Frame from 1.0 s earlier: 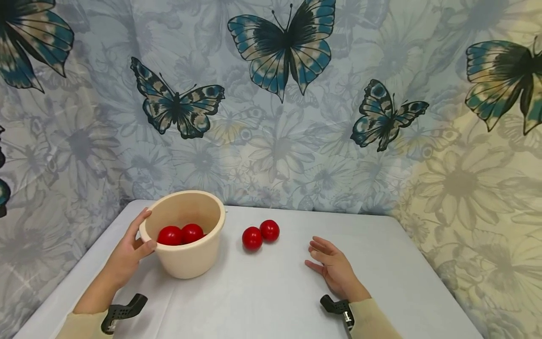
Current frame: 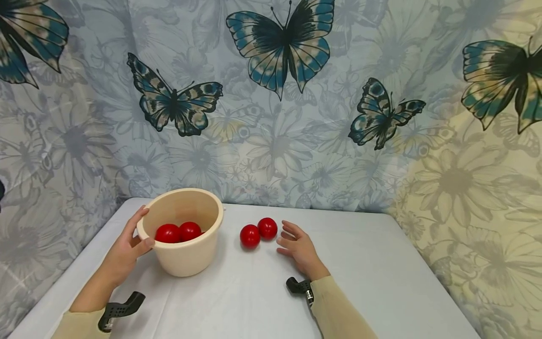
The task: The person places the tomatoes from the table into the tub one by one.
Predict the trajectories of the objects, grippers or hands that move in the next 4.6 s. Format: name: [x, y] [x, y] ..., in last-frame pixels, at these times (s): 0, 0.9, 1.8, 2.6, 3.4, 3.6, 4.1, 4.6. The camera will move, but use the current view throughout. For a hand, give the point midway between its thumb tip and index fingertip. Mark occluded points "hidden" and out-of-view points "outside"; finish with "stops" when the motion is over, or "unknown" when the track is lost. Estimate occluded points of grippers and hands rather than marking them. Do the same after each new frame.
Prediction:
red tomato: [268, 228] [268, 228] [267, 227] [270, 228] [290, 232] [292, 234] [266, 220] [228, 197]
right hand: [287, 231] [279, 228] [276, 225] [278, 226] [303, 229] [305, 230] [281, 215] [240, 191]

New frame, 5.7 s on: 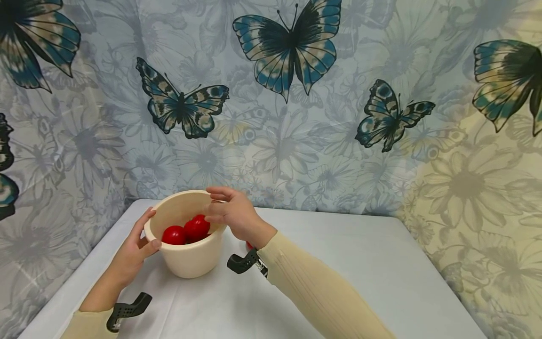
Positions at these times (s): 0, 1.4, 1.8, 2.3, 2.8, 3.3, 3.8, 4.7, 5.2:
red tomato: [250, 246] [250, 246] [250, 246] [250, 246] [250, 246] [254, 239] [255, 239] [251, 216] [221, 198]
right hand: [211, 198] [276, 211] [284, 223] [282, 234] [271, 232] [262, 231] [260, 234] [260, 206] [227, 188]

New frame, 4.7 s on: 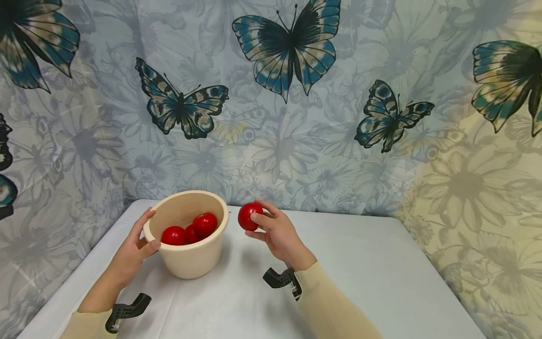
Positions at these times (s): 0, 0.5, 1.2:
red tomato: [251, 217] [220, 198] [199, 204]
right hand: [259, 206] [226, 189] [200, 198]

